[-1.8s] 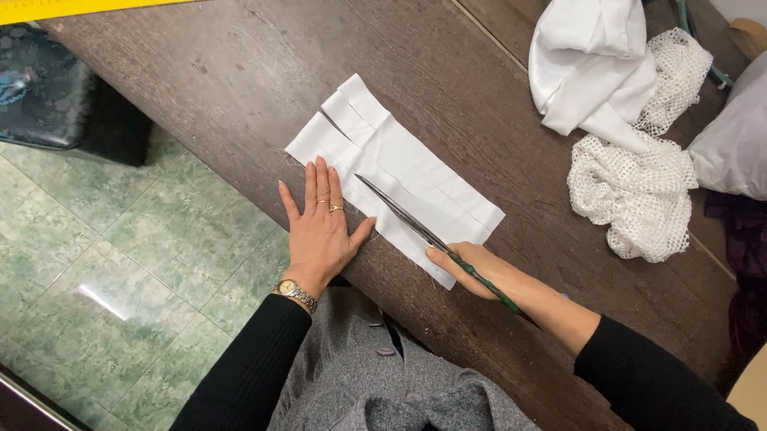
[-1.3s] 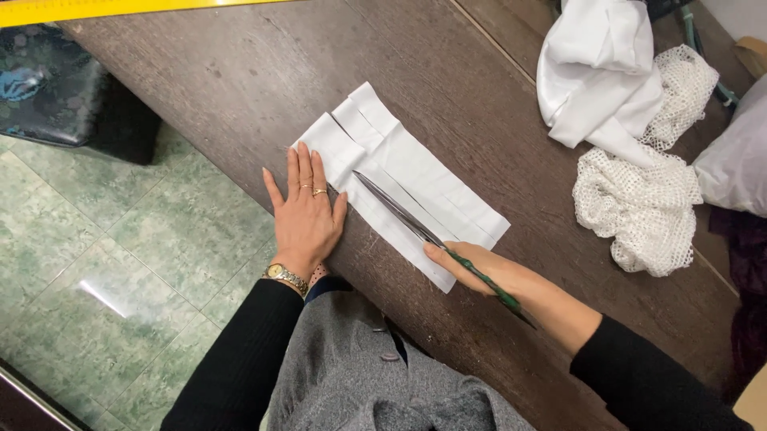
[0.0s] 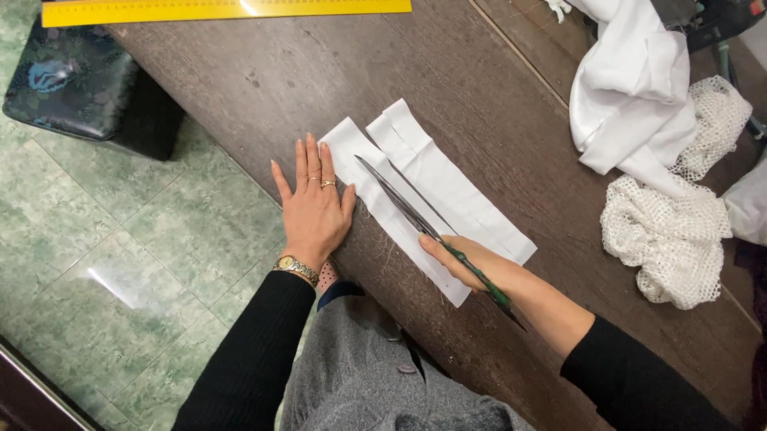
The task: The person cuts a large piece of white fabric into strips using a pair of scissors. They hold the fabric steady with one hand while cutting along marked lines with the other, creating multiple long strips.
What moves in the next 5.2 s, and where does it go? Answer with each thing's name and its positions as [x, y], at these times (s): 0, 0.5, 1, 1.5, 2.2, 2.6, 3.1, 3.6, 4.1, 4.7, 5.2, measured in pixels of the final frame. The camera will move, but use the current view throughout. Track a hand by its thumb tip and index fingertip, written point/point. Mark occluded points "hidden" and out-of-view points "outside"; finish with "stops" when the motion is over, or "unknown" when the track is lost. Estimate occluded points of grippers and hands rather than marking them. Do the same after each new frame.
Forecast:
green-handled scissors: [427, 229] [429, 228] [430, 228] [411, 213] [408, 210] [395, 200] [399, 198] [587, 265] [579, 278] [548, 280] [553, 284]
white fabric strip: [443, 193] [443, 193] [443, 193] [443, 193] [443, 193] [443, 193] [443, 193] [443, 193] [458, 198] [523, 201] [567, 150]
left hand: [354, 187]/[324, 143] [354, 186]/[324, 142] [354, 185]/[324, 142] [352, 185]/[322, 142] [353, 185]/[322, 142] [353, 185]/[322, 142] [354, 187]/[322, 143] [370, 208]/[363, 162] [503, 269]/[503, 256] [444, 178]/[443, 174] [505, 258]/[514, 248]
right hand: [422, 238]/[443, 269] [424, 233]/[446, 263] [424, 231]/[449, 264] [399, 216]/[419, 248] [396, 211]/[417, 245] [384, 204]/[404, 238] [393, 202]/[416, 234] [579, 277]/[603, 276] [560, 282]/[567, 288] [531, 283]/[537, 293] [533, 282]/[541, 293]

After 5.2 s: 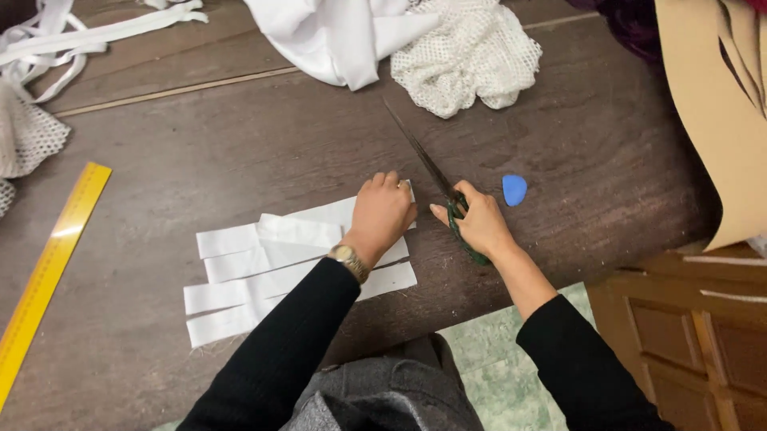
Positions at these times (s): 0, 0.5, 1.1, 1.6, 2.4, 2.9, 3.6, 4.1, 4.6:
green-handled scissors: [446, 189] [446, 185] [443, 189] [448, 217] [440, 226] [457, 236] [425, 226] stops
white fabric strip: [314, 215] [356, 203] [302, 199] [282, 199] stops
white fabric strip: [297, 238] [297, 238] [258, 227] [244, 239] [264, 246] stops
white fabric strip: [282, 281] [282, 281] [282, 281] [335, 238] [353, 217] stops
white fabric strip: [374, 284] [374, 284] [374, 284] [330, 291] [319, 291] stops
left hand: [404, 208]/[401, 196] [349, 207]/[343, 202] [350, 253]/[345, 208] [338, 235]/[321, 192] [355, 220]/[340, 177] stops
right hand: [434, 207]/[449, 202] [434, 206]/[452, 201] [433, 208]/[449, 203] [453, 225]/[456, 242] [453, 230]/[447, 249] [480, 222]/[467, 274] [425, 241]/[435, 233] [428, 239]/[443, 231] [419, 234]/[432, 234]

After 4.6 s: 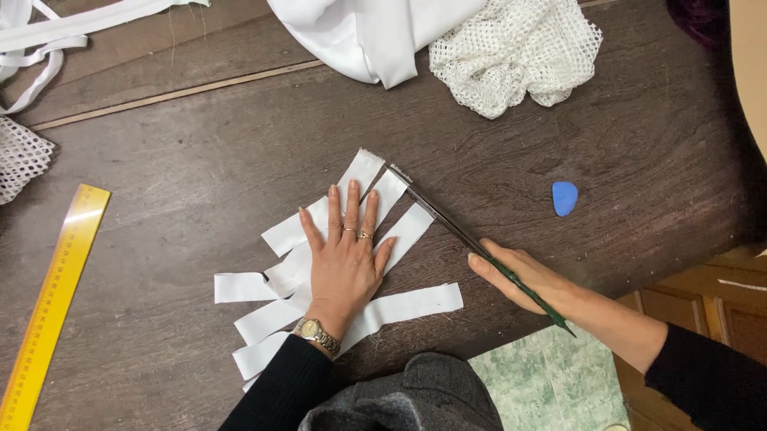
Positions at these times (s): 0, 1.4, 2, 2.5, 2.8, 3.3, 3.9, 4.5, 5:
green-handled scissors: [472, 244] [456, 212] [472, 207] [483, 248] [474, 248] [473, 249] [449, 258] [432, 255] [436, 257]
white fabric strip: [315, 214] [315, 214] [301, 214] [246, 205] stops
white fabric strip: [294, 271] [294, 271] [280, 273] [236, 260] stops
white fabric strip: [398, 239] [398, 239] [385, 239] [245, 298] [256, 289] [242, 297] [243, 315] stops
small white fabric scrap: hidden [369, 155] [392, 138] [409, 154] stops
left hand: [396, 238]/[377, 191] [396, 238]/[378, 191] [381, 239]/[361, 193] [331, 225]/[306, 180] [357, 208]/[340, 191] [346, 193]/[339, 193] [338, 253]/[319, 209] stops
right hand: [472, 255]/[476, 246] [443, 219]/[464, 205] [470, 216]/[469, 227] [483, 244]/[495, 277] [483, 249]/[496, 281] [481, 258]/[495, 289] [455, 268]/[470, 295] [427, 268]/[443, 249] [433, 264]/[443, 272]

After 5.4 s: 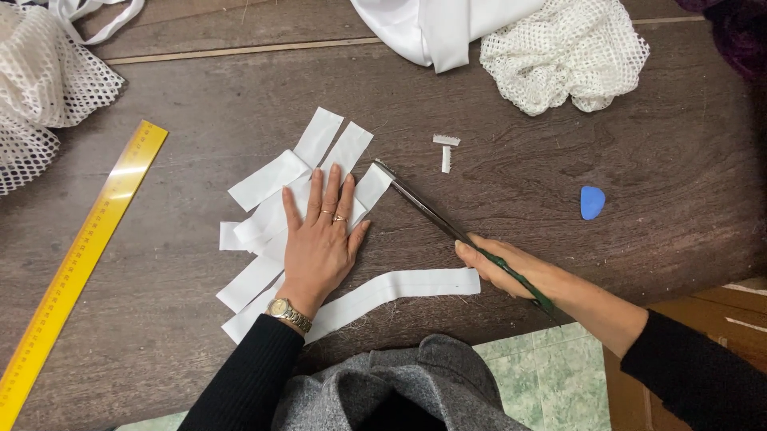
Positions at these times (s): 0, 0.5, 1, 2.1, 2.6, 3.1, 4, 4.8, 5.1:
green-handled scissors: [460, 237] [462, 240] [489, 222] [483, 234] [478, 240] [451, 232] [441, 226] [516, 202] [514, 201]
white fabric strip: [285, 166] [285, 166] [214, 172] [192, 172] stops
white fabric strip: [266, 223] [266, 223] [208, 225] [227, 199] stops
white fabric strip: [271, 266] [271, 266] [227, 268] [270, 224] stops
white fabric strip: [372, 295] [372, 295] [372, 295] [355, 196] [302, 275] [317, 213] stops
small white fabric scrap: hidden [385, 167] [423, 141] [428, 145] [428, 145] [428, 145] [428, 145] [428, 145] hidden
left hand: [368, 221]/[353, 175] [369, 221]/[354, 175] [315, 213]/[290, 169] [380, 170]/[370, 166] [332, 221]/[333, 200] [359, 228]/[353, 185] [357, 228]/[352, 185] [413, 154]/[403, 149] [445, 167]/[437, 141]
right hand: [459, 243]/[463, 261] [453, 242]/[466, 252] [487, 230]/[493, 263] [491, 241]/[495, 273] [489, 240]/[495, 274] [457, 238]/[466, 267] [437, 228]/[455, 261] [501, 220]/[519, 224] [500, 221]/[519, 223]

